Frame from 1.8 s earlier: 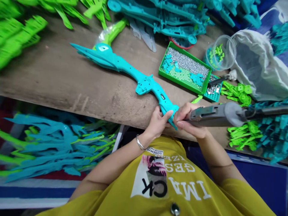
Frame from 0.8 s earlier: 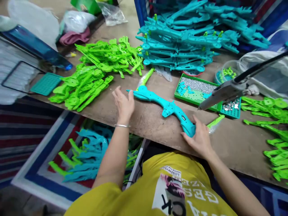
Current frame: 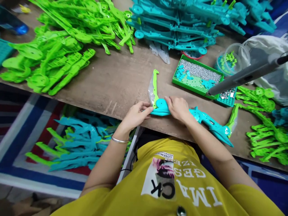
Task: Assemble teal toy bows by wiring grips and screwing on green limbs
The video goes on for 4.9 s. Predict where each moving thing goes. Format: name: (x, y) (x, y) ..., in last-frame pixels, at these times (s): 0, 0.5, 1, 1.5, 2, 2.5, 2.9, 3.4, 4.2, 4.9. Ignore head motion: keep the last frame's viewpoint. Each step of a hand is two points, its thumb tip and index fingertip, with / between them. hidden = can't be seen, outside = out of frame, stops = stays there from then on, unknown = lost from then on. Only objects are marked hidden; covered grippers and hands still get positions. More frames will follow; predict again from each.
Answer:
teal toy bow with green limbs: (194, 115) (196, 119) (195, 123) (193, 122) (194, 121) (195, 120) (195, 116) (195, 112) (197, 109) (197, 107)
gray electric screwdriver: (243, 76) (243, 76) (243, 76) (243, 76) (243, 76) (243, 76) (243, 76) (243, 76) (243, 76) (226, 65)
left hand: (155, 109)/(151, 107) (159, 113)/(156, 116) (162, 126)/(160, 121) (161, 132)/(159, 122) (161, 130)/(158, 106) (158, 129)/(162, 112) (164, 115)/(161, 112) (160, 112)/(157, 115) (160, 106)/(156, 108) (157, 104)/(154, 108)
right hand: (166, 97)/(168, 103) (160, 109)/(166, 114) (157, 117)/(167, 122) (158, 115)/(167, 125) (157, 114)/(167, 123) (156, 113)/(167, 121) (157, 106)/(162, 109) (157, 96)/(165, 105) (204, 93)/(227, 80) (203, 62)/(198, 64)

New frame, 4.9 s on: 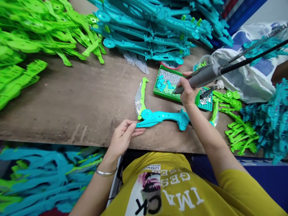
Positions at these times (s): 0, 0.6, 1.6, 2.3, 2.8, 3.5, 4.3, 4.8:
teal toy bow with green limbs: (181, 118) (181, 119) (179, 125) (184, 118) (175, 118) (177, 119) (181, 119) (174, 118)
gray electric screwdriver: (201, 77) (198, 76) hidden (183, 99) (213, 86) (207, 84) stops
small teal cover plate: hidden hidden hidden hidden hidden hidden (200, 94) (192, 122)
left hand: (139, 123)/(137, 125) (139, 123)/(137, 125) (138, 124)/(137, 126) (139, 124)/(136, 125) (130, 122)/(125, 124) (182, 112)/(172, 89) (187, 118)/(186, 112) (189, 121)/(190, 120)

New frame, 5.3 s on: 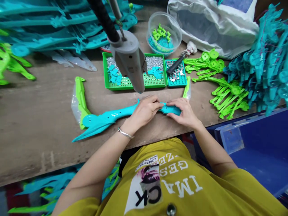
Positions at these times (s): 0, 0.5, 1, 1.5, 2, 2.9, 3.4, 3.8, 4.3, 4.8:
gray electric screwdriver: (130, 62) (130, 62) (130, 62) (130, 62) (167, 31) (170, 47) (181, 79) (181, 84) (168, 80) (172, 57)
left hand: (162, 106)/(164, 107) (160, 106)/(162, 108) (161, 113)/(163, 107) (160, 116)/(163, 107) (163, 119)/(166, 108) (167, 119)/(170, 108) (167, 120)/(171, 108) (168, 119)/(170, 109) (167, 119)/(170, 109) (143, 118)/(126, 102)
right hand: (166, 114)/(166, 106) (166, 114)/(166, 107) (166, 114)/(166, 106) (160, 106)/(165, 83) (141, 62)/(141, 46) (148, 48)/(149, 51) (152, 90)/(156, 85) (151, 94)/(155, 91) (144, 104)/(148, 99) (148, 77)/(153, 64)

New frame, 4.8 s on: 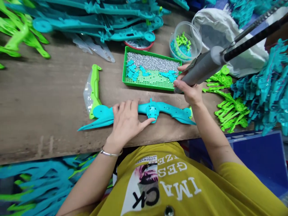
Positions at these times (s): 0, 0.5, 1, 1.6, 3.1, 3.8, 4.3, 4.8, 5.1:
teal toy bow with green limbs: (152, 111) (151, 109) (149, 108) (150, 108) (150, 101) stops
gray electric screwdriver: (201, 68) (195, 65) (188, 61) (173, 55) (186, 48) (227, 86) (211, 95) (215, 83) (217, 74)
left hand: (154, 118)/(139, 99) (162, 113)/(158, 97) (160, 111)/(162, 96) (159, 110)/(158, 98) (157, 103)/(152, 92) stops
right hand: (174, 81)/(178, 70) (167, 84)/(170, 70) (171, 90)/(169, 65) (153, 82)/(162, 61) (164, 56)/(169, 60) (193, 89)/(197, 85) (183, 95)/(186, 93) unknown

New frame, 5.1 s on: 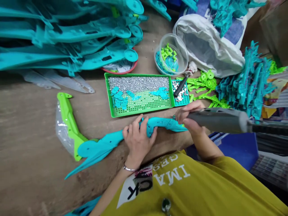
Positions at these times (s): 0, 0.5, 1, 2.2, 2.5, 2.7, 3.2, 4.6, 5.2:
gray electric screwdriver: (216, 121) (202, 100) (200, 98) (221, 122) (221, 122) (219, 124) (215, 120) (195, 101) (197, 113)
left hand: (155, 127)/(148, 118) (155, 126)/(148, 118) (155, 126)/(148, 118) (156, 128)/(148, 117) (156, 128)/(148, 117) (156, 128)/(148, 116) (156, 129)/(148, 117) (157, 127)/(146, 115) (160, 130)/(136, 114)
right hand: (182, 122)/(184, 110) (177, 96)/(183, 92) (176, 94)/(181, 92) (194, 120)/(198, 114) (193, 120)/(197, 114) (190, 122)/(195, 117) (187, 122)/(188, 116) (170, 101)/(174, 98) (170, 116)/(175, 107)

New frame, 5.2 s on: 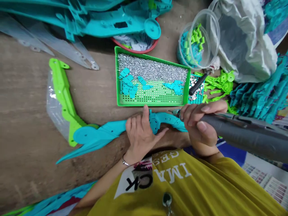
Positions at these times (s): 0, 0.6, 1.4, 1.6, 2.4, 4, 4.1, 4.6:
gray electric screwdriver: (241, 132) (200, 146) (220, 124) (208, 113) (246, 149) hidden (194, 142) (231, 148)
left hand: (166, 127)/(145, 106) (161, 124)/(134, 107) (164, 123)/(131, 109) (165, 124)/(133, 108) (161, 133)/(146, 104) (155, 133)/(156, 112) (154, 133)/(157, 111) (134, 142)/(126, 126)
right hand: (195, 124)/(205, 114) (158, 141)/(166, 130) (173, 116)/(180, 107) (171, 105)/(179, 97) (186, 133)/(194, 118) unknown

